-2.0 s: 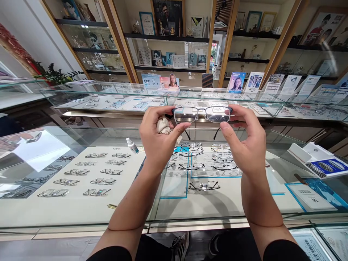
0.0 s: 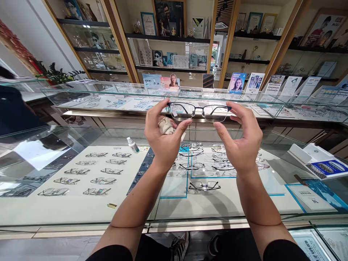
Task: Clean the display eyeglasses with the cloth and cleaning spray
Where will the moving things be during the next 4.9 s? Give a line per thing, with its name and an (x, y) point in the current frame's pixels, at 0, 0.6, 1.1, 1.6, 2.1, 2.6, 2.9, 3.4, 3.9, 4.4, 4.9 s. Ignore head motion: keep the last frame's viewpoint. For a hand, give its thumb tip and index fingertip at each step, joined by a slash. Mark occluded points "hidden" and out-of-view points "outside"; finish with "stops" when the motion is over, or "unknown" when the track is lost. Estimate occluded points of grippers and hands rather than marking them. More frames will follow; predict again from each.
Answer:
thin dark-framed eyeglasses: (198, 111) (199, 113) (203, 115) (206, 116) (205, 117) (202, 123) (203, 130) (207, 121) (203, 117) (200, 122) (192, 155)
beige cleaning cloth: (167, 127) (168, 126) (173, 128) (174, 129) (179, 129) (183, 133) (181, 135) (173, 130) (182, 137) (177, 139) hidden
left hand: (192, 120)/(169, 101) (193, 122)/(169, 103) (196, 126)/(175, 106) (198, 126)/(177, 105) (201, 129)/(188, 103) (206, 136)/(200, 111) (206, 142)/(199, 116) (199, 129)/(186, 107) (204, 128)/(203, 130) (196, 129)/(195, 132) (190, 161)/(189, 163)
right hand: (217, 124)/(225, 104) (234, 116)/(229, 108) (237, 111)/(233, 110) (238, 113)/(234, 110) (226, 119)/(223, 115) (214, 130)/(212, 132) (213, 136)/(210, 138) (213, 129)/(211, 129) (206, 127)/(200, 122) (206, 140)/(199, 136) (227, 138)/(237, 149)

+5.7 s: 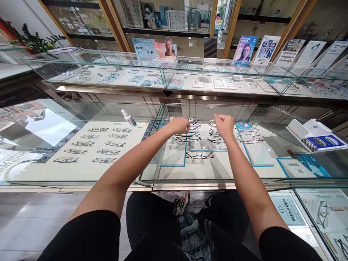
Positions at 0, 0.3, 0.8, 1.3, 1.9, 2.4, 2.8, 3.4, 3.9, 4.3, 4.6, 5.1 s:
thin dark-framed eyeglasses: (189, 126) (188, 126) (190, 121) (191, 120) (191, 107) (189, 103) (186, 100) (187, 107) (191, 120) (192, 119) (194, 118) (197, 120)
beige cleaning cloth: hidden hidden hidden hidden (177, 124) (178, 122) (178, 121) (178, 128) (184, 140) stops
left hand: (186, 132)/(186, 132) (185, 131)/(186, 131) (185, 127)/(187, 126) (186, 125)/(188, 125) (190, 107)/(189, 109) (186, 103)/(185, 105) (184, 101)/(185, 103) (186, 109)/(184, 111) (191, 123)/(189, 125) (189, 120)/(189, 124) (191, 123)/(190, 126) (194, 126)/(192, 130)
right hand: (215, 116)/(223, 123) (214, 116)/(222, 124) (212, 117)/(220, 124) (213, 117)/(221, 124) (167, 159)/(160, 145) (163, 168)/(156, 158) (165, 161)/(159, 151) (171, 152)/(173, 154) (192, 124)/(193, 126) (200, 119)/(200, 122) (212, 114)/(214, 110) (197, 124)/(205, 111)

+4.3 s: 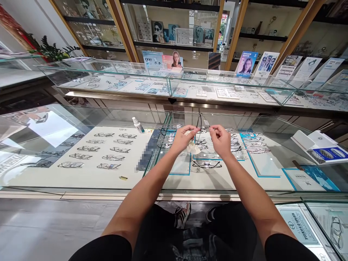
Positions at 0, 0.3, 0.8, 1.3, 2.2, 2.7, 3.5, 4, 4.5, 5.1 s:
thin dark-framed eyeglasses: (202, 128) (204, 127) (207, 129) (203, 127) (203, 128) (206, 128) (211, 127) (211, 128) (211, 127) (214, 126)
beige cleaning cloth: (192, 146) (192, 148) (192, 149) (193, 147) (192, 147) (192, 149) (176, 169) (161, 169) (141, 168) (144, 166)
left hand: (199, 129)/(198, 132) (201, 132)/(199, 134) (204, 135)/(201, 138) (201, 131)/(199, 134) (202, 132)/(200, 135) (198, 132)/(199, 130) (177, 157)/(177, 152) (164, 152)/(161, 147) (130, 141)/(135, 144) (144, 128)/(134, 122)
right hand: (210, 128)/(209, 131) (221, 124)/(223, 120) (206, 133)/(215, 120) (214, 136)/(212, 121) (196, 140)/(197, 131) (201, 135)/(199, 131) (205, 133)/(202, 131) (205, 133)/(202, 131) (205, 134)/(202, 132) (210, 129)/(206, 131)

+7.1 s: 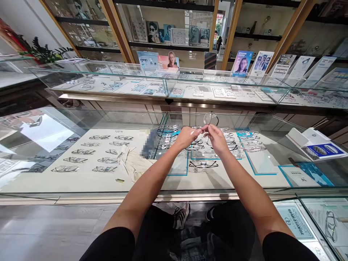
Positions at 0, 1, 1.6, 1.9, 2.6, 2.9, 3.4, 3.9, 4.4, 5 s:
thin dark-framed eyeglasses: (210, 127) (211, 124) (212, 124) (211, 125) (213, 124) (211, 123) (211, 97) (210, 100) (213, 103) (219, 102)
beige cleaning cloth: (136, 164) (136, 164) (146, 171) (145, 172) hidden (166, 144) (191, 121) (190, 117) (191, 119) (197, 122)
left hand: (202, 128)/(193, 140) (130, 128)/(127, 126) (135, 154)/(121, 158) unknown
right hand: (208, 125)/(203, 131) (210, 123)/(204, 126) (212, 122)/(205, 125) (210, 123)/(203, 126) (211, 123)/(204, 126) (212, 122)/(204, 127) (216, 101)/(204, 114) (210, 102)/(202, 112) (214, 102)/(207, 113) (220, 100)/(213, 111)

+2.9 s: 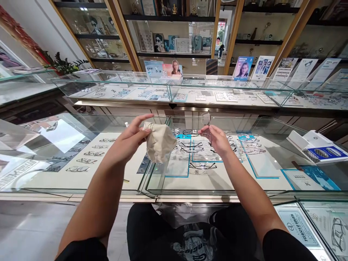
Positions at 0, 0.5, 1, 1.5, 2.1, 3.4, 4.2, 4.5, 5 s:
thin dark-framed eyeglasses: (208, 126) (204, 104) (205, 106) (208, 108) (212, 107) (204, 121) (214, 107) (208, 111) (205, 112)
beige cleaning cloth: (160, 142) (189, 127) (189, 124) (191, 125) (196, 128) (192, 144) (194, 133) (193, 128) (194, 128)
left hand: (151, 129)/(153, 116) (185, 105)/(189, 97) (180, 102)/(183, 98) (179, 101)/(183, 104) (178, 115)/(182, 116) (198, 133)/(197, 137) (187, 116)/(192, 126) (189, 112)/(187, 124) (192, 112)/(191, 116)
right hand: (209, 126)/(202, 130) (208, 107)/(199, 118) (205, 108)/(198, 117) (208, 108)/(203, 117) (213, 106)/(207, 115) (205, 123)/(203, 135) (215, 106)/(210, 116) (210, 112)/(205, 124) (207, 115)/(201, 124)

